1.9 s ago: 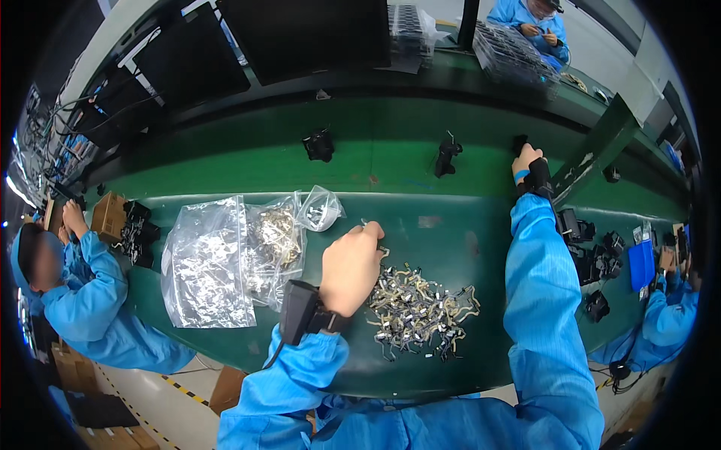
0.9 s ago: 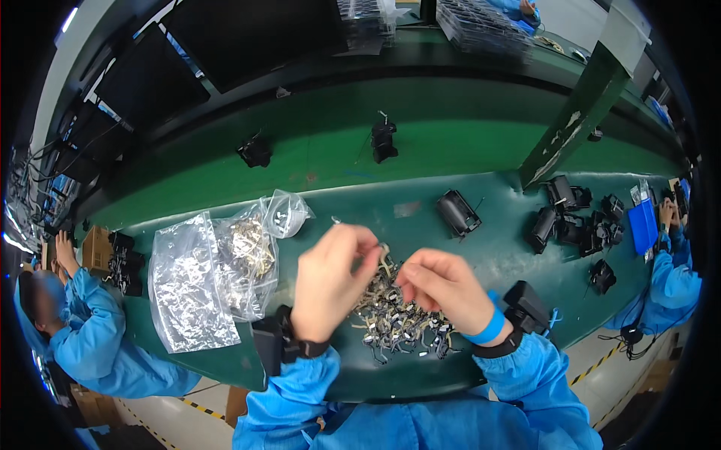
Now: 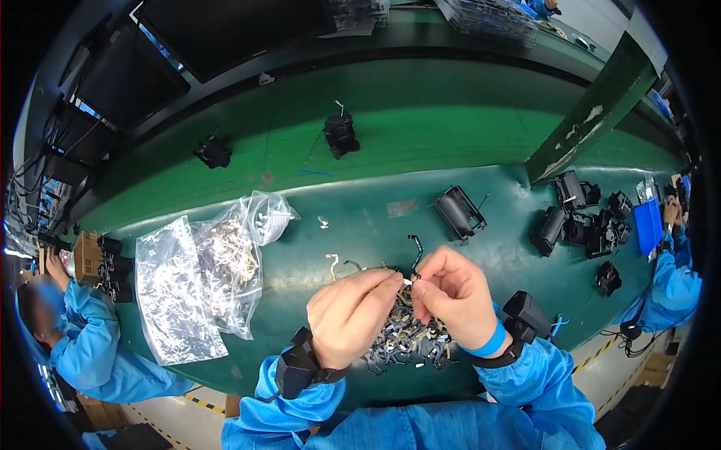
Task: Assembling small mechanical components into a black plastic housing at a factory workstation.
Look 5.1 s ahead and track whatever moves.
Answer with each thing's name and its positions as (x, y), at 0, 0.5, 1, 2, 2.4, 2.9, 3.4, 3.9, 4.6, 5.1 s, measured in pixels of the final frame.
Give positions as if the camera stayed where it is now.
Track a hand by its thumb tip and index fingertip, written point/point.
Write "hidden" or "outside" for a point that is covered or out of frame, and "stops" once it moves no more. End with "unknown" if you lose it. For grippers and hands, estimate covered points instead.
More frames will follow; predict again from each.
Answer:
black plastic housing: (460, 213) (460, 213) (460, 213) (460, 213) (459, 212) (446, 193) (426, 241) (427, 249) (420, 248) (390, 276)
small flex ribbon cable: (416, 259) (404, 276) (426, 252) (401, 279) (390, 268) (377, 255) (396, 222) (414, 221) (405, 229) (375, 259)
left hand: (390, 290)/(396, 277) (386, 285)/(390, 276) (252, 223)/(249, 221) (393, 317)/(408, 298) (353, 268)/(351, 262) (351, 252)/(354, 247) (311, 278)/(372, 239) (340, 287)/(402, 246) (349, 285)/(396, 261) (372, 267)/(339, 269)
right hand: (413, 287)/(421, 283) (406, 288)/(412, 285) (414, 277)/(423, 274) (416, 286)/(411, 298) (451, 254)/(458, 231) (432, 218)/(479, 169) (417, 265)/(459, 202) (406, 279)/(447, 216) (408, 279)/(431, 213) (382, 307)/(399, 246)

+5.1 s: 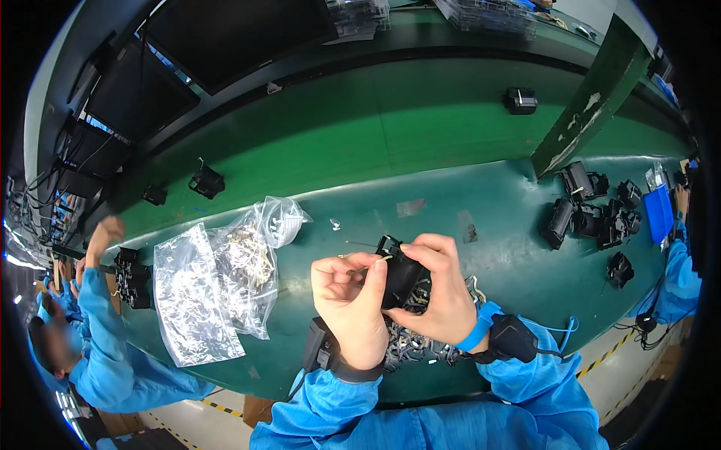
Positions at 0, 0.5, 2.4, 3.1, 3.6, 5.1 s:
black plastic housing: (398, 273) (392, 272) (412, 264) (395, 280) (400, 283) (407, 285)
small flex ribbon cable: (384, 258) (387, 256) (402, 248) (412, 253) (420, 262) (426, 268)
left hand: (381, 265)/(350, 268) (379, 262)/(353, 267) (407, 294)/(399, 255) (423, 291)/(393, 261) (427, 293)/(401, 261) (428, 306)/(408, 265)
right hand: (393, 305)/(406, 244) (394, 301)/(396, 252) (408, 288)/(415, 240) (403, 297)/(404, 254) (432, 269)/(429, 256) (439, 276)/(443, 267)

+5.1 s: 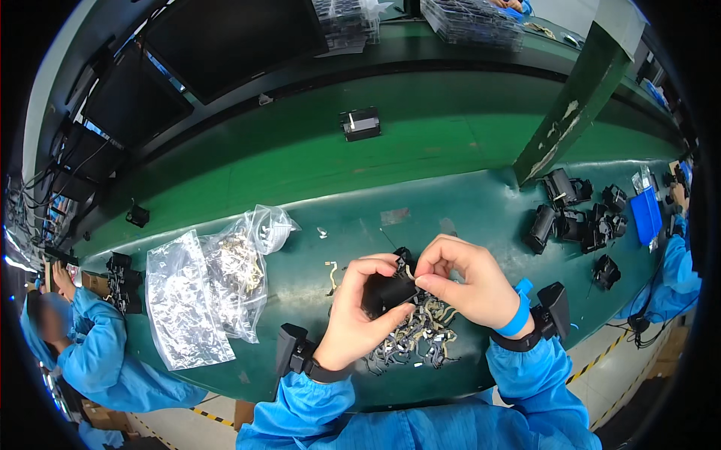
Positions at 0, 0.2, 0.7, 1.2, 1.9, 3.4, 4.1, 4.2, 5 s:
black plastic housing: (389, 287) (391, 285) (382, 283) (396, 288) (383, 287) (376, 295) (374, 288) (376, 288) (383, 310)
small flex ribbon cable: (409, 273) (410, 270) (397, 264) (415, 278) (394, 261) (388, 278) hidden hidden hidden
left hand: (412, 309)/(392, 270) (409, 313)/(389, 270) (406, 308)/(381, 265) (411, 312)/(397, 276) (405, 307)/(379, 263) (383, 291)/(376, 289) (376, 290)/(375, 287) (377, 291)/(378, 288) (372, 313)/(374, 303)
right hand: (422, 281)/(425, 272) (424, 279)/(424, 267) (427, 276)/(415, 265) (419, 282)/(422, 278) (420, 283)/(414, 267) (400, 312)/(404, 283) (400, 312)/(403, 291) (399, 310)/(405, 286) (398, 328)/(397, 273)

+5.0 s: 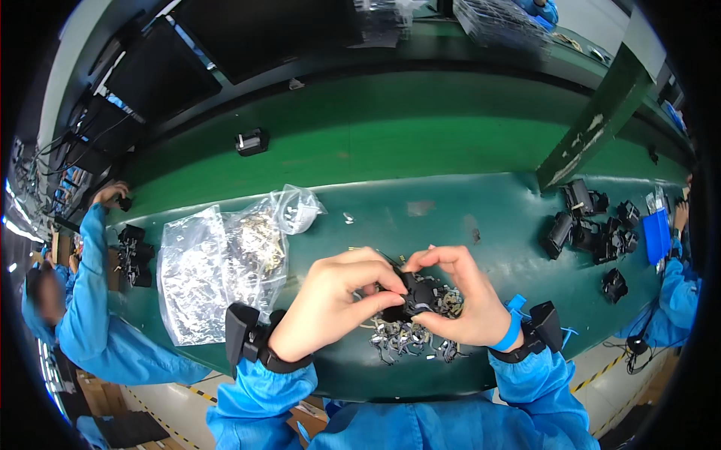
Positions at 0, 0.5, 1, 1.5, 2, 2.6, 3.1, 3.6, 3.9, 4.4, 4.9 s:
black plastic housing: (412, 296) (373, 170) (368, 126) (333, 136) (289, 151) stops
black plastic housing: (251, 142) (251, 142) (233, 150) (369, 164) (443, 214) (439, 218) stops
small flex ribbon cable: hidden hidden hidden hidden hidden hidden (413, 270) (398, 276) (406, 277) (411, 281) (413, 282)
gray flex ribbon cable: hidden hidden hidden hidden hidden (358, 252) (346, 230) stops
left hand: (395, 302)/(398, 292) (293, 134)/(276, 119) (244, 152)/(218, 155) (384, 207)/(347, 136) (446, 243)/(418, 178) (367, 251)/(366, 240) (378, 278)/(373, 272) (382, 279)/(383, 272) (388, 275)/(384, 265) (390, 269)/(384, 265) (396, 283)/(397, 273)
right hand: (418, 318)/(424, 263) (398, 175)/(412, 138) (367, 137)/(385, 101) (410, 269)/(414, 257) (413, 278)/(414, 265) (428, 267)/(430, 259) (425, 274)/(424, 268) (412, 288)/(410, 269) (414, 292)/(411, 274) (418, 289)/(414, 262) (417, 291)/(416, 283)

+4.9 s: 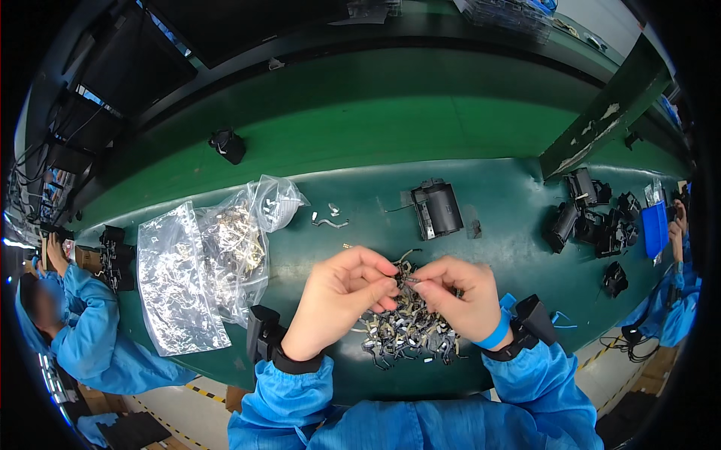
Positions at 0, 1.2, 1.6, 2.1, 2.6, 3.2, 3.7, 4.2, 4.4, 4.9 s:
small flex ribbon cable: (408, 280) (418, 284) (410, 278) (424, 274) (422, 276) (414, 280) (443, 253) (435, 259) (430, 263) (410, 276)
left hand: (389, 282)/(390, 270) (399, 285)/(398, 272) (392, 278)/(394, 267) (398, 287)/(400, 278) (407, 288)/(409, 280) (401, 285)/(400, 279) (256, 212)/(254, 207) (412, 299)/(417, 280) (410, 307)/(423, 288) (396, 284)/(398, 281)
right hand: (413, 290)/(412, 282) (432, 288)/(419, 269) (421, 287)/(418, 281) (426, 283)/(433, 284) (427, 284)/(431, 281) (420, 286)/(423, 284) (435, 276)/(441, 275) (445, 269)/(446, 281) (442, 275)/(446, 285) (458, 252)/(462, 227)

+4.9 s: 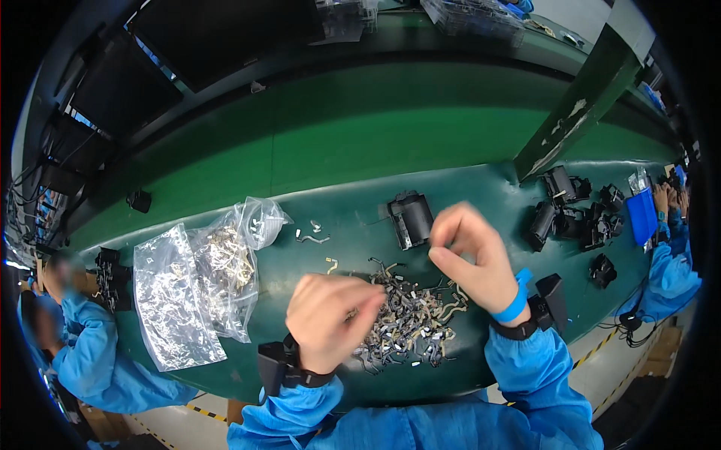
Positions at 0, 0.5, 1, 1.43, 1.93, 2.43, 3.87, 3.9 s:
black plastic housing: (411, 219) (407, 227) (400, 257) (402, 255) (397, 253) (381, 266) stops
small flex ribbon cable: (384, 286) (337, 240) (389, 224) (394, 223) (381, 231) (365, 257) (377, 237) (377, 236)
left hand: (373, 294)/(373, 291) (300, 261)/(309, 241) (328, 296)/(379, 244) (345, 296)/(393, 251) (382, 288)/(373, 262) (363, 264)/(346, 286) (363, 287)/(359, 255) (363, 286)/(360, 255)
right hand: (430, 259)/(434, 236) (404, 261)/(413, 200) (385, 293)/(427, 224) (385, 292)/(430, 225) (385, 288)/(426, 228) (379, 300)/(404, 250) (379, 303)/(403, 234) (378, 303)/(402, 235)

